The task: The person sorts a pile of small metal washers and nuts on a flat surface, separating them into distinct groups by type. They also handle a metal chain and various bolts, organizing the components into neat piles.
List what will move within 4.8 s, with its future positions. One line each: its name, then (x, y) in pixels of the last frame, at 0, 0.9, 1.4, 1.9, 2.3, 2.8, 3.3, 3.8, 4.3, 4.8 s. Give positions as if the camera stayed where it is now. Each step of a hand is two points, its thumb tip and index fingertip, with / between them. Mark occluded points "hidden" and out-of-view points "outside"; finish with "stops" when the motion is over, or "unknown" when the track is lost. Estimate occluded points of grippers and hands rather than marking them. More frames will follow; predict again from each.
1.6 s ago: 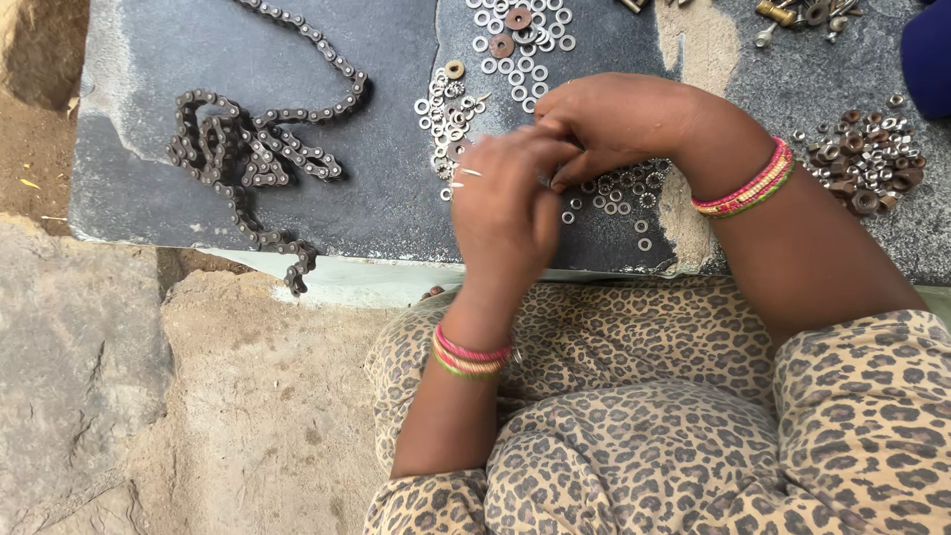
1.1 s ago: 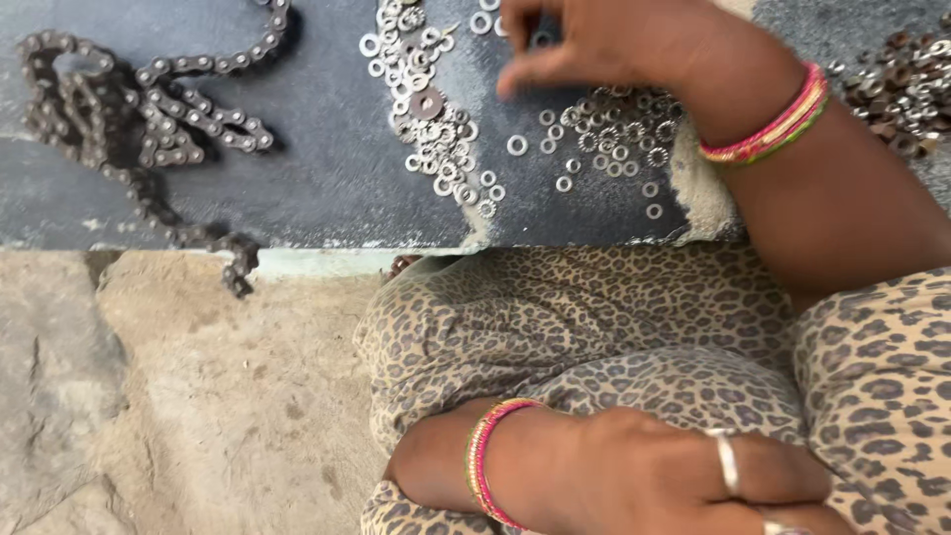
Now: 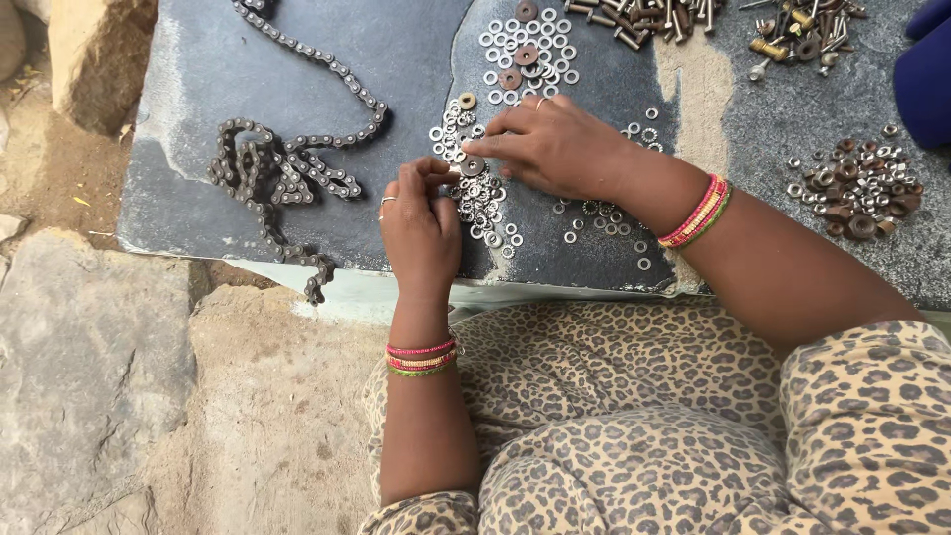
large brown washer: (473, 165) (495, 90) stops
left hand: (438, 194)/(441, 166) (452, 201)/(455, 159) (457, 197)/(451, 157) (466, 196)/(484, 180) (457, 191)/(475, 168) (459, 195)/(480, 179) (457, 197)/(478, 178) (457, 194)/(475, 174) (446, 195)/(430, 131) (455, 189)/(456, 139)
right hand: (503, 178)/(471, 156) (520, 139)/(511, 121) (524, 160)/(509, 150) (533, 148)/(541, 132) (530, 178)/(512, 169) (568, 145)/(551, 159) (556, 143)/(538, 134) (540, 142)/(503, 127) (504, 148)/(461, 121) (514, 149)/(478, 147)

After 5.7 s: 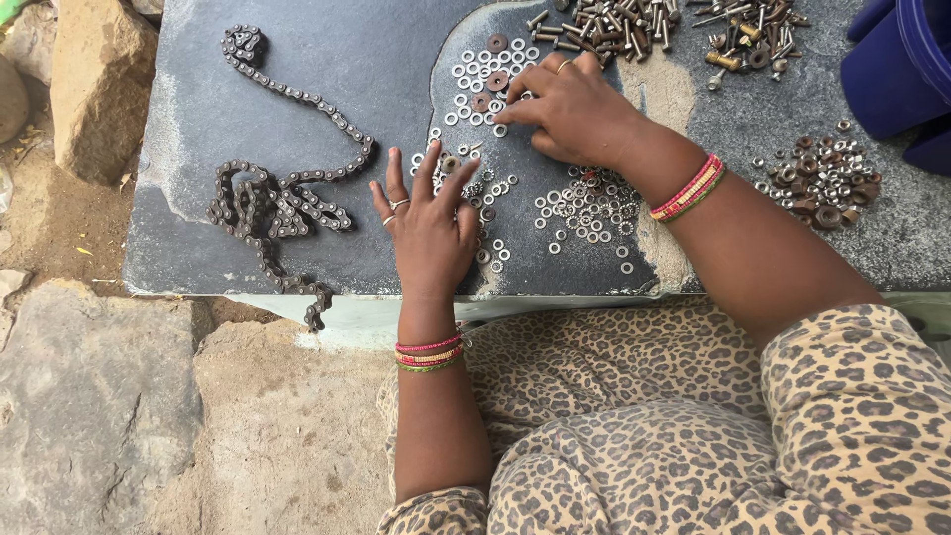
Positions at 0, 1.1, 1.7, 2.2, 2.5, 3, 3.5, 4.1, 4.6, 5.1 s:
small silver washer: hidden (510, 231) (510, 231) (509, 230) (508, 232) (517, 213) hidden hidden hidden hidden
small silver washer: hidden hidden hidden hidden hidden hidden (471, 192) (515, 168) hidden hidden
left hand: (461, 207)/(475, 165) (440, 203)/(445, 154) (442, 205)/(450, 157) (443, 202)/(452, 159) (443, 203)/(453, 158) (444, 204)/(453, 160) (440, 200)/(448, 153) (434, 198)/(438, 164) (430, 195)/(441, 192) (439, 200)/(456, 168)
right hand: (534, 141)/(501, 128) (548, 219)/(531, 230) (541, 185)/(520, 190) (541, 219)/(520, 227) (542, 216)/(522, 226) (537, 196)/(520, 209) (503, 203)/(482, 199) (536, 169)/(523, 164) (497, 195)/(464, 183) (517, 185)/(485, 179)

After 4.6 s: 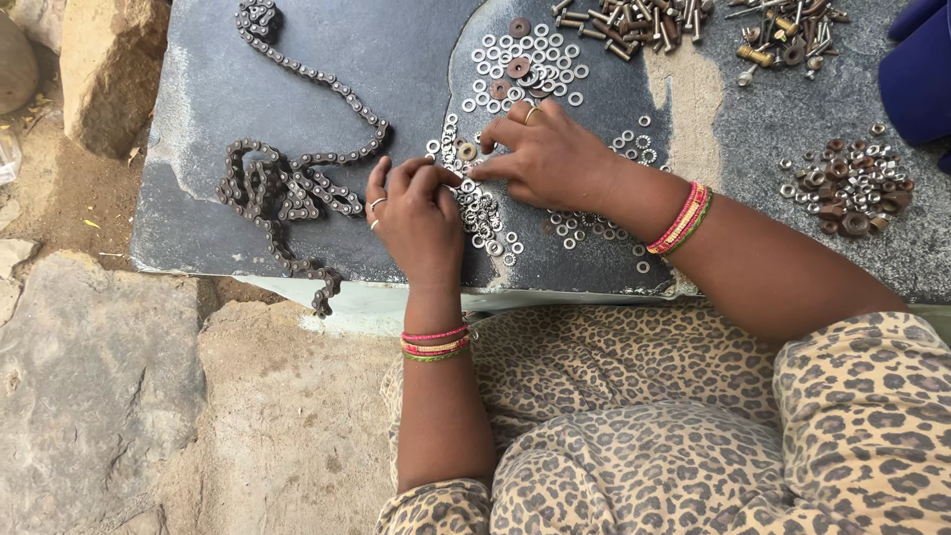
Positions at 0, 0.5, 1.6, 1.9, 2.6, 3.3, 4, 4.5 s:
left hand: (438, 184)/(450, 181) (448, 189)/(465, 156) (437, 187)/(450, 168) (464, 193)/(485, 176) (489, 209)/(511, 177) (437, 188)/(451, 137) (442, 191)/(453, 134) (446, 192)/(458, 139)
right hand: (507, 184)/(473, 172) (528, 175)/(495, 168) (530, 182)/(516, 176) (541, 180)/(514, 176) (539, 173)/(518, 159) (521, 208)/(506, 197) (547, 171)/(529, 168) (575, 181)/(541, 178)

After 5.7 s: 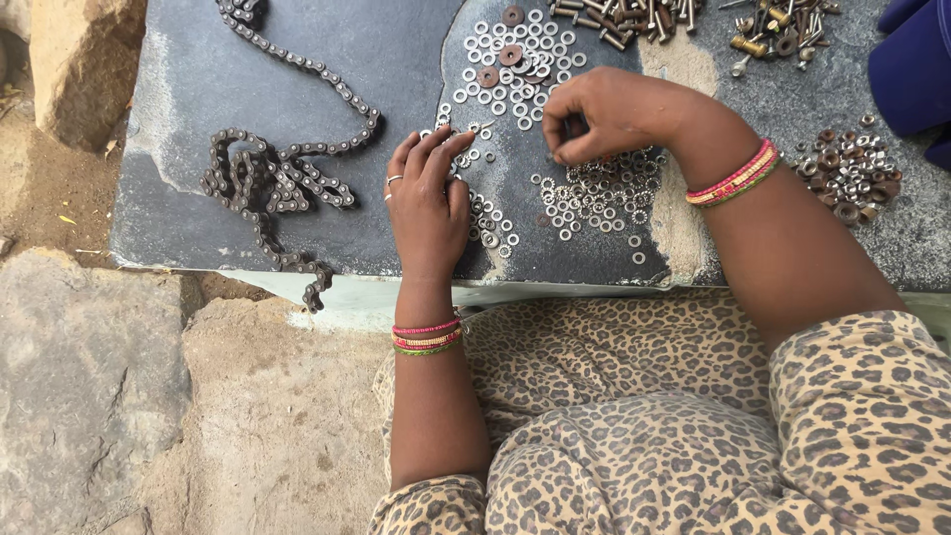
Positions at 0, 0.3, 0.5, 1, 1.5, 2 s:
left hand: (449, 181)/(466, 134) (449, 180)/(463, 131) (450, 178)/(463, 131) (452, 177)/(464, 129) (451, 178)/(466, 131) (433, 178)/(445, 120)
right hand: (562, 160)/(560, 147) (525, 115)/(523, 100) (509, 237)/(500, 228) (506, 250)/(498, 225) (495, 220)/(499, 216) (512, 167)/(498, 157)

